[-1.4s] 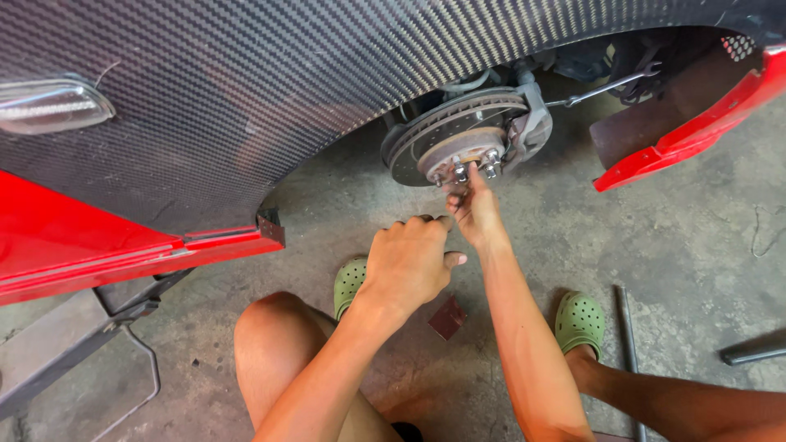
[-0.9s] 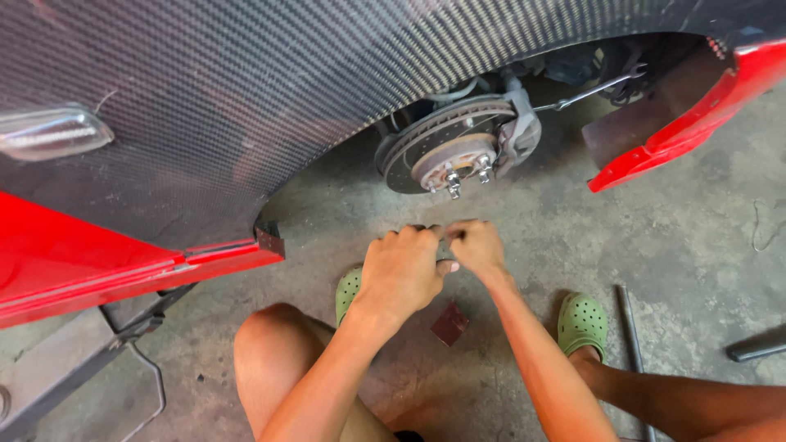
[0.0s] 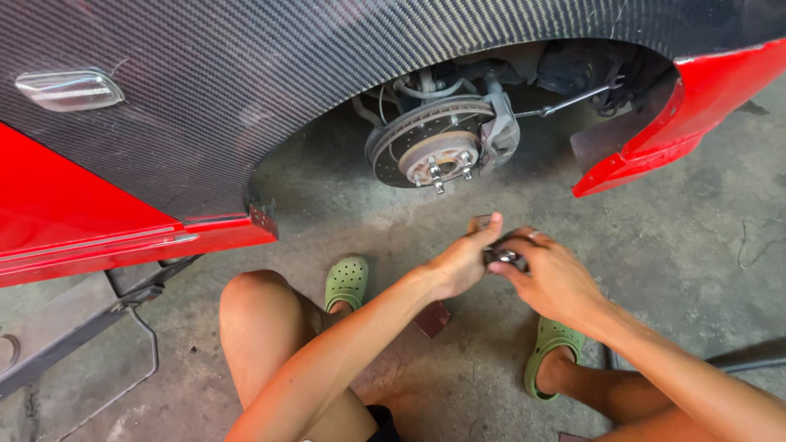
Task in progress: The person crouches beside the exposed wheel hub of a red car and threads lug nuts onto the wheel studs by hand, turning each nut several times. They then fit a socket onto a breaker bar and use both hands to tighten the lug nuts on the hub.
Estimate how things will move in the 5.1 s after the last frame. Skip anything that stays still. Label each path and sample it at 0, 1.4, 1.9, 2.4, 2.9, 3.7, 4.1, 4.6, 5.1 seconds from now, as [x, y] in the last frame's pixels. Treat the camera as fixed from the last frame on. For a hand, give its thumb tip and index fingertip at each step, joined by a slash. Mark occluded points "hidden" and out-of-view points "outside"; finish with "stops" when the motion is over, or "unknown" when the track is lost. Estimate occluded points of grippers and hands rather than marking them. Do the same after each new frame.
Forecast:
chrome lug nut: [506, 257] [574, 253] [572, 254] [569, 242] stops
left hand: [492, 216]/[501, 221] [429, 160]/[433, 181] [422, 165]/[428, 174] [421, 160]/[427, 184] [427, 168]/[441, 175] [429, 169]/[435, 180] [426, 164]/[435, 174] stops
right hand: [496, 268]/[501, 251] [558, 260]/[572, 243] [555, 261]/[570, 249] [552, 253]/[559, 230] [549, 252]/[553, 233] stops

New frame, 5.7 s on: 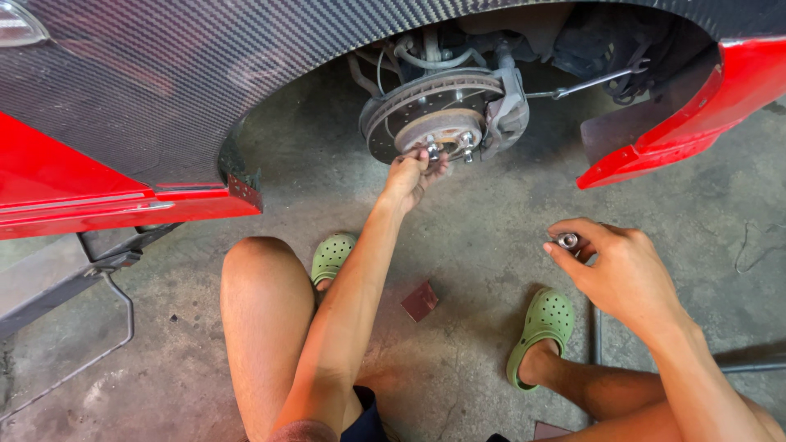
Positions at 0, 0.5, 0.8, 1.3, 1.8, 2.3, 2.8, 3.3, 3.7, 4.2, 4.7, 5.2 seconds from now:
chrome lug nut: [567, 239] [564, 241] [566, 241] [566, 241] [566, 241] [564, 240] [567, 269] [547, 345] [556, 340] [559, 335] stops
chrome lug nut: [432, 152] [433, 152] [432, 152] [431, 153] [430, 151] [430, 182] [520, 260] [518, 337] [523, 326] [531, 315] [538, 311] [543, 312]
left hand: [430, 144]/[440, 144] [430, 148]/[440, 146] [431, 145]/[440, 145] [426, 149]/[440, 144] [423, 136]/[432, 146] [429, 156]/[440, 173] [514, 267]/[537, 244] [514, 322]/[530, 310] [522, 321]/[534, 300] [526, 323]/[540, 289] [533, 331]/[542, 286] [539, 335]/[541, 287]
right hand: [550, 249]/[555, 230] [547, 250]/[552, 232] [549, 251]/[552, 232] [548, 251]/[554, 231] [547, 251]/[551, 234] [545, 249]/[551, 232] [549, 277]/[562, 252] [516, 344]/[552, 319] [520, 343]/[561, 314] [528, 332]/[567, 308] [537, 331]/[571, 309] [540, 327]/[569, 306]

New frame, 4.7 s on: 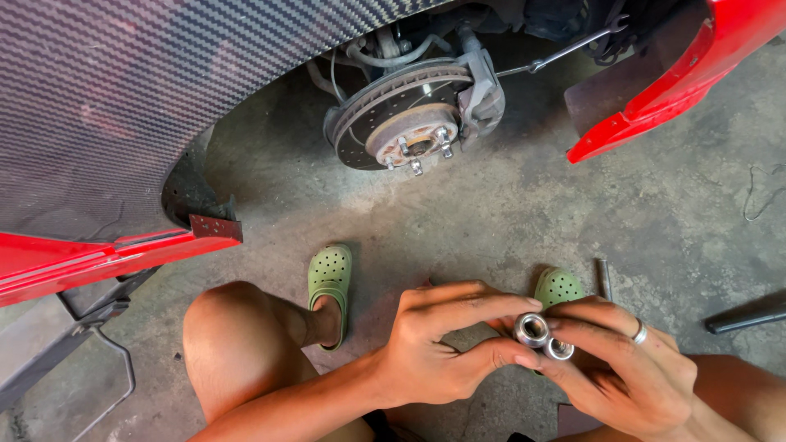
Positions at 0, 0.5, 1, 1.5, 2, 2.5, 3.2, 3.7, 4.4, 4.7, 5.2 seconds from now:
chrome lug nut: [559, 347] [560, 344] [550, 327] [543, 343] [541, 350] [533, 365] [520, 366] [560, 302] [570, 272] [560, 271] [559, 267]
chrome lug nut: [531, 329] [536, 331] [474, 285] [479, 324] [484, 331] [485, 334] [488, 336] [460, 229] [408, 156] [405, 152] [403, 151]
left hand: [528, 352]/[531, 302] [535, 356]/[530, 305] [502, 303]/[517, 281] [527, 339]/[543, 332] [528, 341]/[547, 340] [529, 342]/[545, 348] [534, 342]/[541, 354] [477, 231]/[475, 231] [406, 142]/[419, 148] [410, 139]/[418, 149] [398, 145]/[410, 149]
right hand: [534, 342]/[567, 316] [538, 338]/[565, 314] [530, 334]/[562, 302] [522, 363]/[562, 320] [517, 369]/[563, 329] [504, 367]/[543, 339] [504, 378]/[529, 349] [535, 312]/[565, 282] [546, 280]/[573, 258] [536, 282]/[562, 256] [538, 279]/[564, 253]

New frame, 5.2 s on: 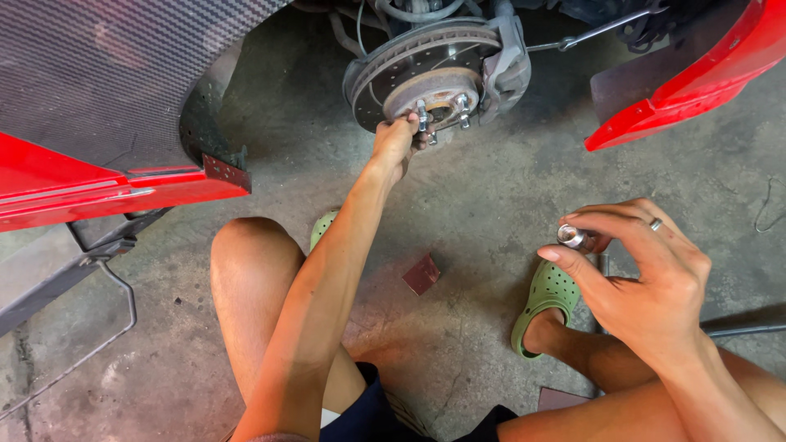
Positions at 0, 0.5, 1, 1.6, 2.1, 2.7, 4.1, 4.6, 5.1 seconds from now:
left hand: [417, 113]/[429, 118] [427, 107]/[432, 118] [425, 111]/[429, 119] [426, 105]/[430, 111] [411, 96]/[422, 120] [424, 110]/[438, 114] [430, 103]/[435, 124] [430, 104]/[443, 120] [441, 109]/[435, 123]

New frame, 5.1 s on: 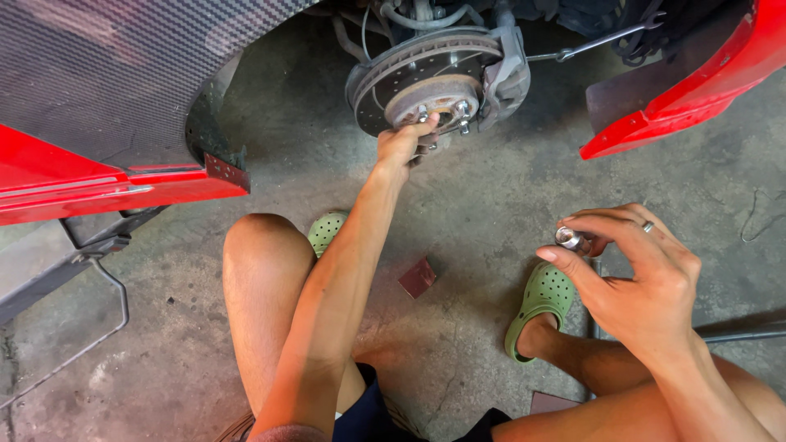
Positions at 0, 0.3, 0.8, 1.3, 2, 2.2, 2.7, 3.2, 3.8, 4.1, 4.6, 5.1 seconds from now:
chrome lug nut: [569, 237] [569, 236] [571, 234] [574, 233] [573, 228] [574, 226] [574, 225] [570, 220] hidden hidden hidden hidden
left hand: [439, 116]/[433, 129] [429, 104]/[445, 124] [440, 111]/[433, 128] [435, 112]/[434, 127] [434, 113]/[437, 127] [432, 111]/[431, 127] [424, 98]/[438, 116] [422, 99]/[447, 128] [492, 288]/[474, 300] outside outside [399, 117]/[391, 106]
right hand: [545, 249]/[573, 220] [545, 245]/[573, 219] [548, 246]/[576, 219] [548, 244]/[579, 218] [549, 238]/[579, 212] [549, 237]/[579, 211] [550, 234]/[577, 208] [545, 231]/[573, 207] [528, 230]/[536, 214] [555, 225]/[563, 212] [533, 242]/[540, 224] [453, 133]/[425, 150]

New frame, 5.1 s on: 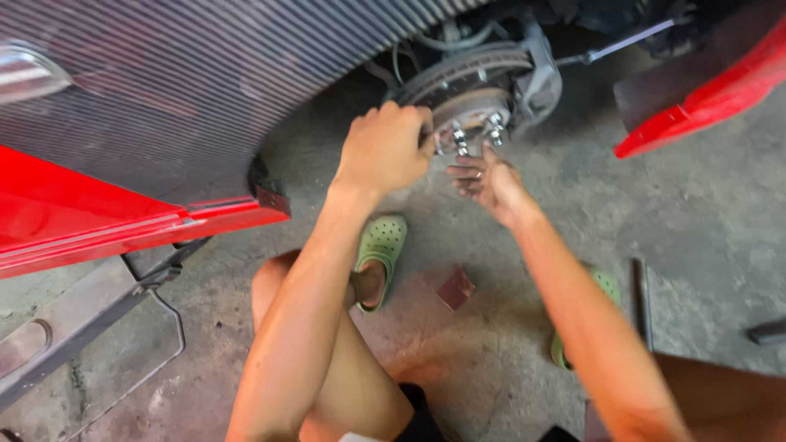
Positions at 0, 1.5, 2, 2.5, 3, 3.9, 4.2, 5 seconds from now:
chrome lug nut: hidden hidden hidden [457, 185] [582, 296] [585, 350] [578, 329] [580, 313]
left hand: [435, 137]/[426, 126] [465, 160]/[458, 151] [461, 166]/[463, 156] [457, 170]/[448, 145] [582, 305]/[607, 272] [606, 377]/[603, 321] [611, 363]/[586, 302] [617, 344]/[568, 298]
right hand: [482, 144]/[454, 163] [479, 136]/[461, 134] [478, 139]/[460, 138] [467, 181]/[452, 179] [612, 303]/[581, 274] [620, 362]/[586, 321] [612, 338]/[575, 307] [611, 319]/[573, 303]

